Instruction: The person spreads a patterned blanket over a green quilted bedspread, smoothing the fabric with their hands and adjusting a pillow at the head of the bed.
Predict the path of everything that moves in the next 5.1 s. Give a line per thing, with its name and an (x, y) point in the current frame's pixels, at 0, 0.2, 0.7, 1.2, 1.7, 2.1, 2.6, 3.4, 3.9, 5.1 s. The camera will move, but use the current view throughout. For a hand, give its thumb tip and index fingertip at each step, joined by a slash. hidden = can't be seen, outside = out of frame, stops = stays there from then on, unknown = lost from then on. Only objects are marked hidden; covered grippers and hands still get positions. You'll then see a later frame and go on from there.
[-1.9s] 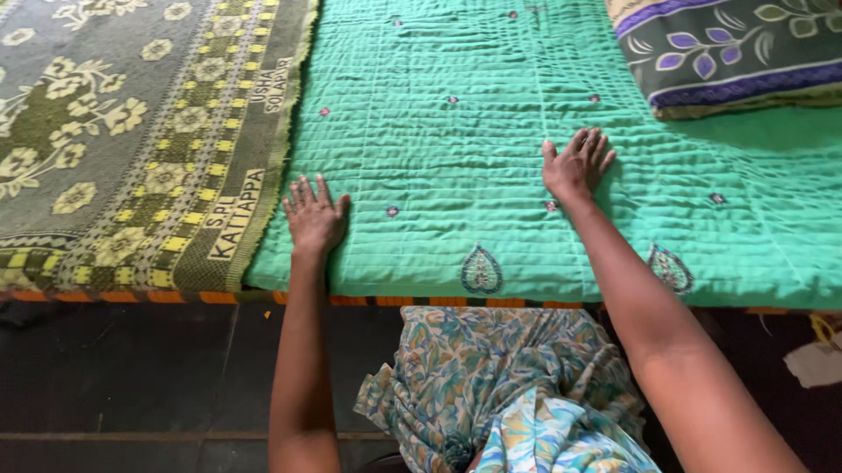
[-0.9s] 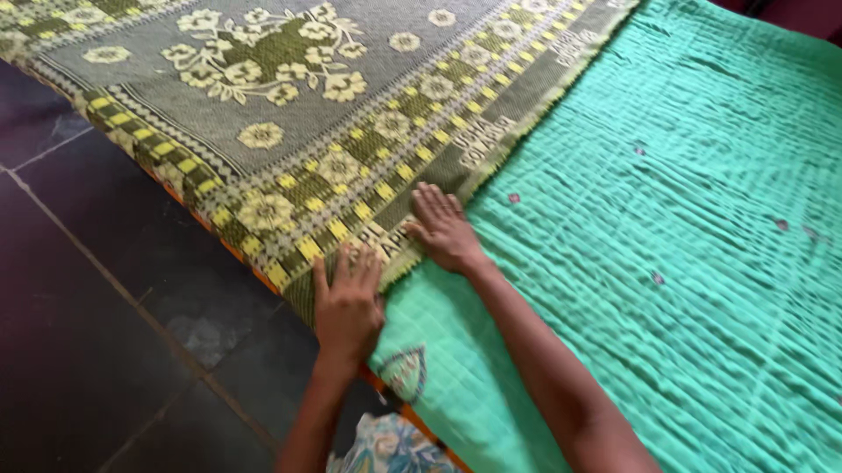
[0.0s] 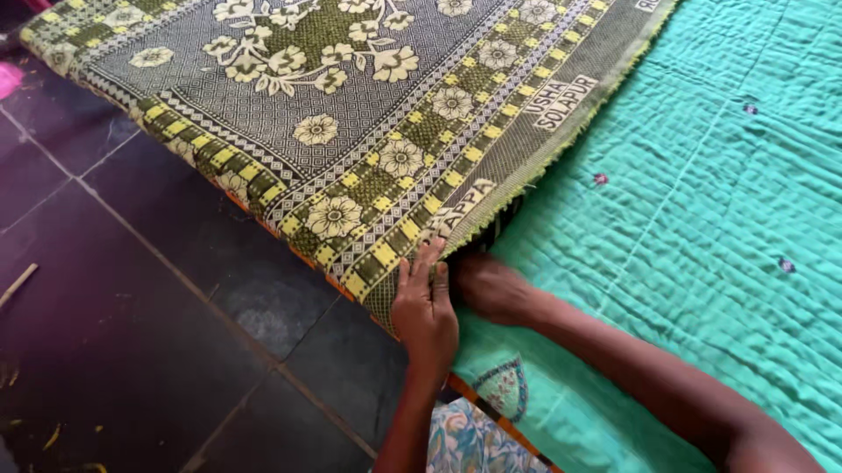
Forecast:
olive floral patterned blanket: (362, 85) (364, 91) (357, 100) (384, 87) (377, 82) stops
left hand: (440, 268)/(440, 247) (441, 273)/(439, 251) (529, 297)/(518, 263) (509, 306)/(481, 283) (430, 331)/(444, 277) (455, 347)/(451, 306) (456, 188)/(433, 165) (495, 209)/(467, 177) (490, 232)/(465, 195) (531, 244)/(523, 204)
right hand: (470, 279)/(466, 274) (456, 265)/(449, 250) (488, 209)/(485, 185) (462, 273)/(450, 260) (538, 222)/(548, 183) (471, 251)/(457, 210) (478, 224)/(480, 189) (483, 127)/(498, 97) (536, 62)/(553, 40) (566, 107)/(600, 85)

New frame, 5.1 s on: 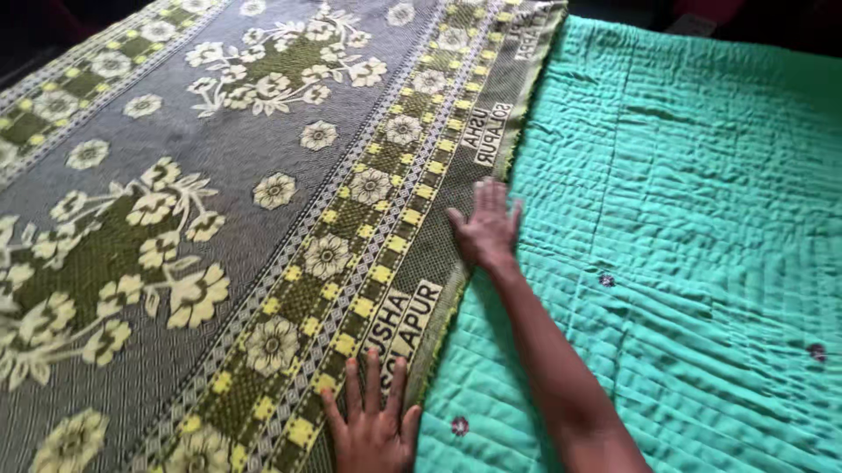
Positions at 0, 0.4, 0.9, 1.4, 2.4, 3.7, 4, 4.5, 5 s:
left hand: (416, 406)/(397, 360) (467, 253)/(456, 222) (617, 242)/(601, 211) (666, 343)/(659, 302) (536, 269)/(521, 231) (317, 410)/(311, 337) (291, 408)/(287, 359) (247, 430)/(230, 379) outside/(90, 464)
right hand: (441, 212)/(475, 181) (471, 230)/(481, 200) (618, 242)/(649, 221) (670, 336)/(713, 317) (542, 281)/(580, 260) (327, 409)/(337, 366) (280, 449)/(291, 393) (253, 446)/(262, 391) outside

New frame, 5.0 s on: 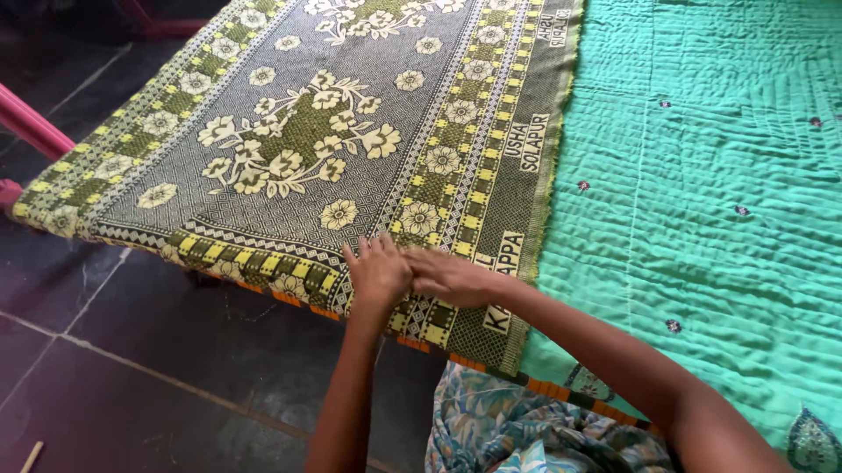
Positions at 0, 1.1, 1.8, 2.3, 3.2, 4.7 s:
left hand: (413, 263)/(385, 232) (355, 194)/(321, 182) (398, 239)/(378, 225) (485, 185)/(467, 161) (536, 104)/(521, 86) (539, 105)/(526, 86)
right hand: (416, 282)/(404, 251) (363, 272)/(356, 238) (391, 241)/(384, 209) (492, 196)/(488, 169) (536, 109)/(545, 89) (548, 96)/(577, 81)

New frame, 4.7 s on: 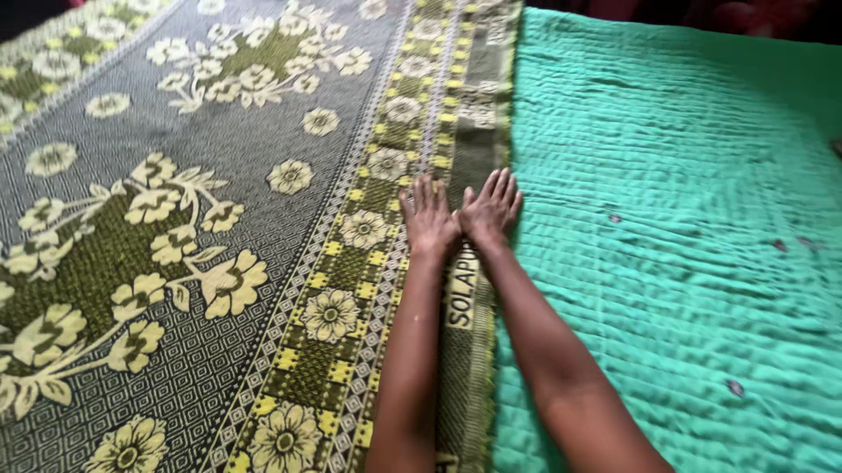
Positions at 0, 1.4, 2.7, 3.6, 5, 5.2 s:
left hand: (457, 207)/(439, 180) (580, 342)/(553, 304) (578, 341)/(545, 302) outside (835, 379)/(809, 326) outside
right hand: (468, 189)/(500, 170) (577, 322)/(610, 294) (590, 345)/(617, 311) outside (836, 393)/outside outside

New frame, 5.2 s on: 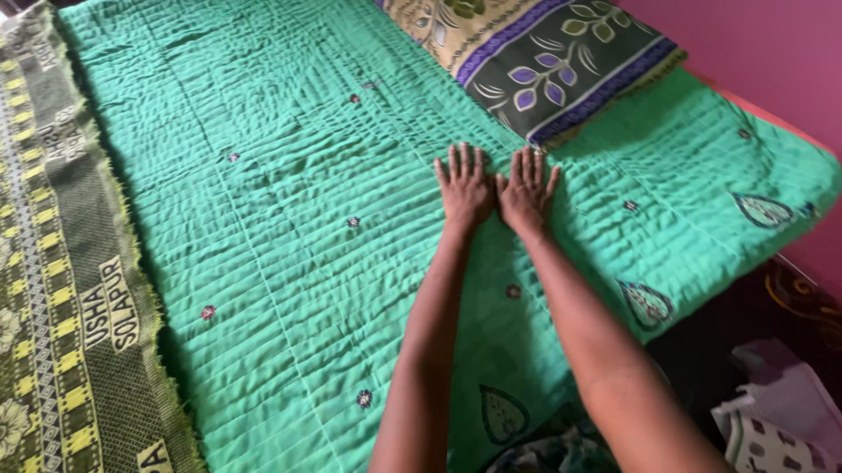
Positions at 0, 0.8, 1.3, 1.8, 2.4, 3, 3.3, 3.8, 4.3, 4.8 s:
left hand: (496, 177)/(476, 150) (552, 288)/(549, 247) (641, 277)/(636, 232) (763, 258)/(768, 216) (680, 174)/(672, 141) (757, 169)/(758, 140) (724, 139)/(721, 115) (821, 190)/(821, 164) (823, 227)/(822, 201) (671, 218)/(670, 174)
right hand: (500, 177)/(520, 152) (553, 281)/(560, 249) (643, 261)/(652, 228) (794, 236)/outside (702, 193)/(728, 165) (779, 175)/(792, 141) (721, 166)/(742, 138) (829, 208)/outside (828, 222)/outside (677, 211)/(683, 178)

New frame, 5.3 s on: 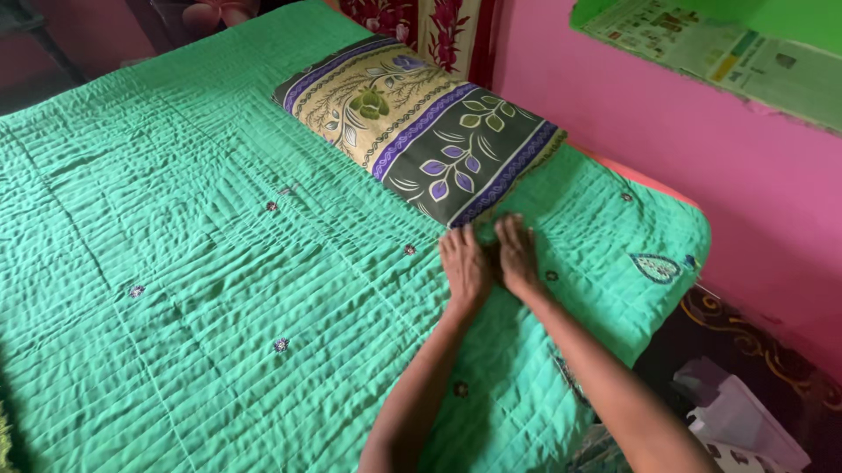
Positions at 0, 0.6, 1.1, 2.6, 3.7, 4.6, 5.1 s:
purple, tan and grey floral pillow: (414, 127) (414, 127) (416, 104) (394, 100) (348, 192) (358, 179) (368, 177)
left hand: (477, 246)/(466, 222) (488, 252)/(464, 221) (456, 166)/(441, 153) (429, 157)/(416, 144) (314, 140)/(296, 145) (317, 110)/(284, 113) (319, 97)/(280, 93)
right hand: (501, 246)/(505, 220) (492, 224)/(499, 209) (496, 168)/(504, 151) (460, 104)/(467, 76) (478, 238)/(474, 232) (504, 180)/(511, 173) (507, 206)/(493, 180)

